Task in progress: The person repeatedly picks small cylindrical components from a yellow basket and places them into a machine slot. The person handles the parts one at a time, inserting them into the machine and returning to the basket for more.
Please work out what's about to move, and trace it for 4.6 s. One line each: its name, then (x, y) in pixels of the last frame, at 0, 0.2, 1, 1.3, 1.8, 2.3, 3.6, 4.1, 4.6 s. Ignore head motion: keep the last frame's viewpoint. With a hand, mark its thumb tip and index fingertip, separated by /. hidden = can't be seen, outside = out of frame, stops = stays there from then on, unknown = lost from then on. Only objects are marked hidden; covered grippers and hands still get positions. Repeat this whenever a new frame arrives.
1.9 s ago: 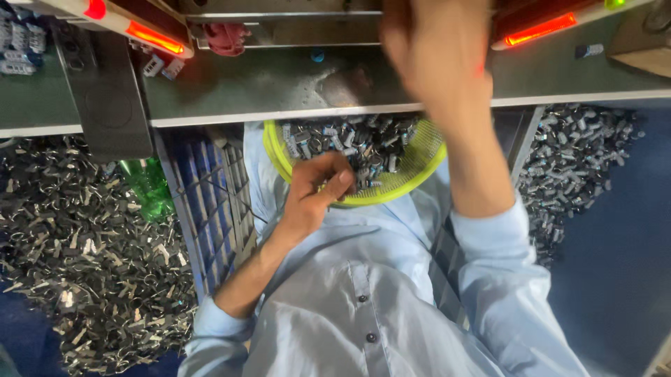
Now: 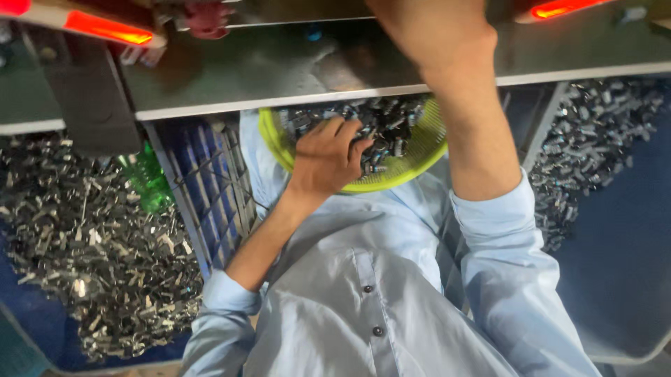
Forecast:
small grey-blue cylindrical component: hidden hidden (389, 155) (402, 153) (374, 141) outside hidden hidden hidden
thin black and metal key: hidden hidden (368, 151) (376, 200) hidden hidden (299, 173) hidden hidden
left hand: (365, 141)/(359, 124) (367, 136)/(367, 117) (368, 167)/(370, 155) (359, 190)/(370, 182) (335, 152)/(335, 152) (338, 144)/(335, 155) (312, 189)/(315, 178) (337, 154)/(331, 148) (316, 131)/(320, 116)

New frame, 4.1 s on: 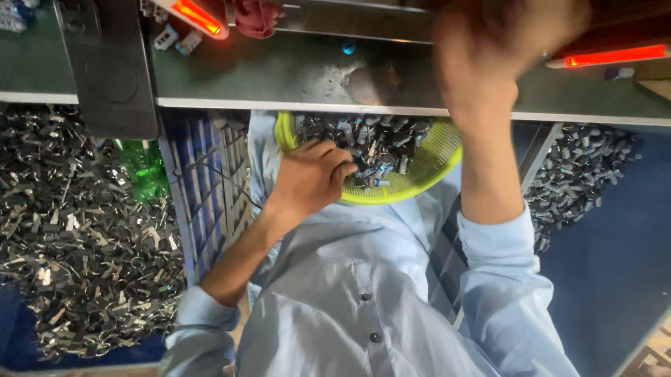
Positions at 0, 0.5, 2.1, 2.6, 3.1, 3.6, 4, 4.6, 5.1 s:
small grey-blue cylindrical component: hidden hidden hidden (364, 166) (373, 162) outside hidden hidden hidden
small grey-blue cylindrical component: hidden hidden hidden hidden hidden hidden hidden (373, 156) (393, 120)
thin black and metal key: hidden hidden hidden (339, 169) (353, 185) (326, 194) (333, 181) (344, 160) hidden
left hand: (347, 165)/(341, 159) (325, 139)/(331, 126) (333, 168)/(338, 155) (346, 176)/(348, 159) (344, 198)/(354, 184) (325, 182)/(327, 181) (328, 168)/(322, 155) (355, 162)/(354, 149) (294, 197)/(311, 196)

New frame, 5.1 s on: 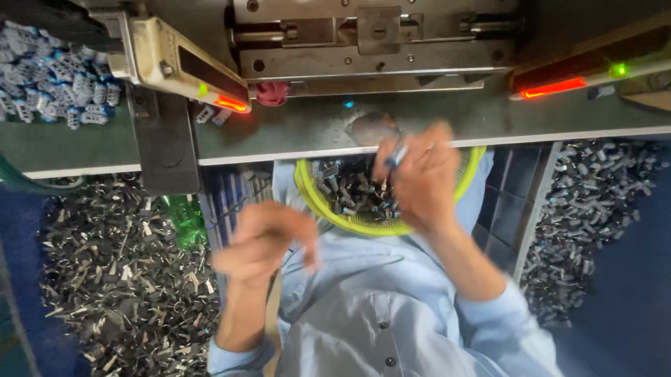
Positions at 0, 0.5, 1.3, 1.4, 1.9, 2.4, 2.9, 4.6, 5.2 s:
small grey-blue cylindrical component: (395, 157) (371, 30) (364, 34) hidden hidden hidden hidden hidden hidden
small grey-blue cylindrical component: hidden hidden (393, 187) (402, 195) (402, 190) (392, 39) hidden hidden hidden
thin black and metal key: hidden hidden hidden (382, 201) (377, 248) (350, 234) (351, 205) hidden hidden
left hand: (311, 231)/(327, 230) (346, 180)/(351, 168) (384, 201)/(386, 185) (382, 201)/(383, 189) (380, 230)/(388, 219) (335, 209)/(358, 227) (350, 207)/(344, 197) (349, 185)/(352, 174) (364, 201)/(363, 186)
right hand: (401, 146)/(417, 144) (395, 29)/(386, 25) (402, 192)/(406, 183) (407, 191)/(417, 185) (406, 189)/(411, 190) (415, 75)/(418, 62) (394, 163)/(391, 135) (410, 38)/(390, 23) (383, 196)/(381, 185)

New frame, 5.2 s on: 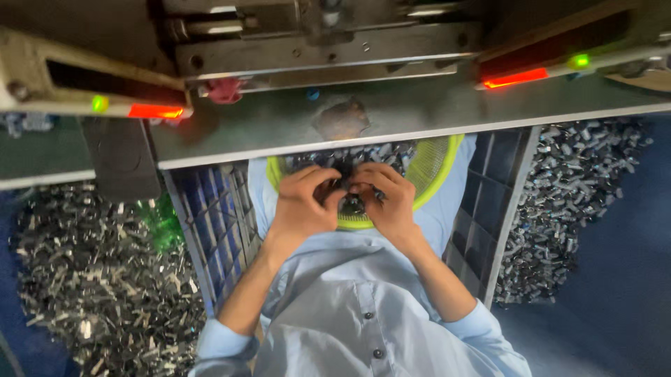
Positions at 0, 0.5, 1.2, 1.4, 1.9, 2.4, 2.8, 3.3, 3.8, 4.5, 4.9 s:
small grey-blue cylindrical component: (347, 185) (354, 187) (323, 14) hidden hidden hidden hidden hidden hidden hidden hidden
small grey-blue cylindrical component: hidden hidden hidden hidden (335, 184) (364, 145) (328, 13) hidden hidden hidden hidden
small grey-blue cylindrical component: hidden hidden hidden hidden hidden hidden hidden hidden hidden (382, 178) (390, 65)
thin black and metal key: hidden hidden hidden hidden hidden hidden hidden hidden hidden (336, 211) (309, 210)
left hand: (341, 194)/(338, 179) (334, 201)/(344, 186) (315, 193)/(321, 204) (310, 203)/(312, 199) (324, 195)/(323, 185) (264, 240)/(288, 224) (316, 194)/(323, 193) (331, 191)/(326, 185) (335, 210)/(329, 197) (345, 206)/(341, 198) (322, 191)/(331, 210)
right hand: (361, 187)/(357, 177) (357, 194)/(366, 180) (350, 0)/outside (360, 103)/(342, 90) (343, 192)/(343, 180) (360, 152)/(385, 138) (353, 5)/outside (359, 184)/(359, 169) (380, 193)/(371, 187) (387, 171)/(398, 167) (399, 73)/(411, 56)

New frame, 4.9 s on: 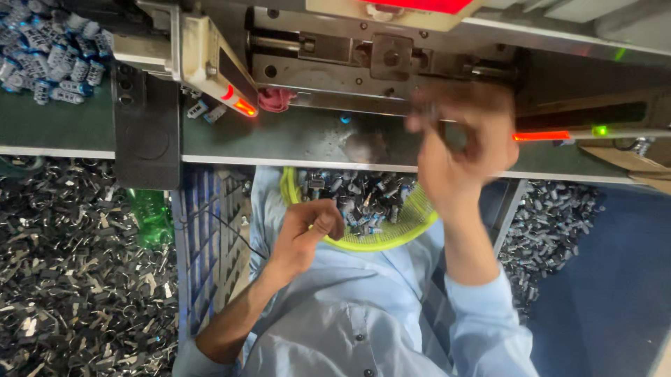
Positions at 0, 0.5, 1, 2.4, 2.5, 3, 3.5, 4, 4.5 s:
small grey-blue cylindrical component: (427, 111) (385, 54) hidden hidden hidden hidden hidden hidden hidden
small grey-blue cylindrical component: hidden hidden (354, 223) (385, 75) (388, 60) hidden hidden hidden hidden
small grey-blue cylindrical component: hidden hidden hidden hidden hidden hidden (380, 220) (382, 215) (406, 56)
thin black and metal key: (320, 227) (326, 225) (333, 223) hidden hidden hidden hidden hidden (366, 246)
left hand: (336, 211)/(339, 231) (355, 215)/(344, 232) (353, 230)/(344, 214) (352, 202)/(351, 196) (362, 202)/(359, 198) (400, 197)/(397, 178) (376, 215)/(374, 210) (364, 236)/(379, 227) (379, 260)/(383, 253)
right hand: (430, 119)/(448, 108) (415, 57)/(401, 39) (361, 224)/(364, 219) unknown

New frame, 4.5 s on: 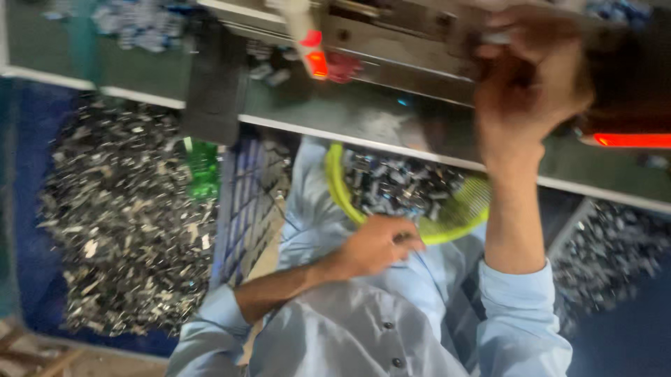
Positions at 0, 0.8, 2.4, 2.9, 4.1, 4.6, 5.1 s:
small grey-blue cylindrical component: hidden hidden hidden hidden (468, 178) (499, 8) (491, 21)
left hand: (414, 254)/(419, 248) (398, 232)/(397, 217) (343, 232)/(350, 225) (421, 204)/(428, 189) (407, 192)/(405, 189) (404, 193)/(401, 205) (388, 210)/(386, 187)
right hand: (514, 68)/(520, 57) (404, 228)/(411, 219) (469, 53)/(475, 32) (439, 216)/(448, 202) (467, 181)/(496, 187) outside (394, 199)/(398, 185)

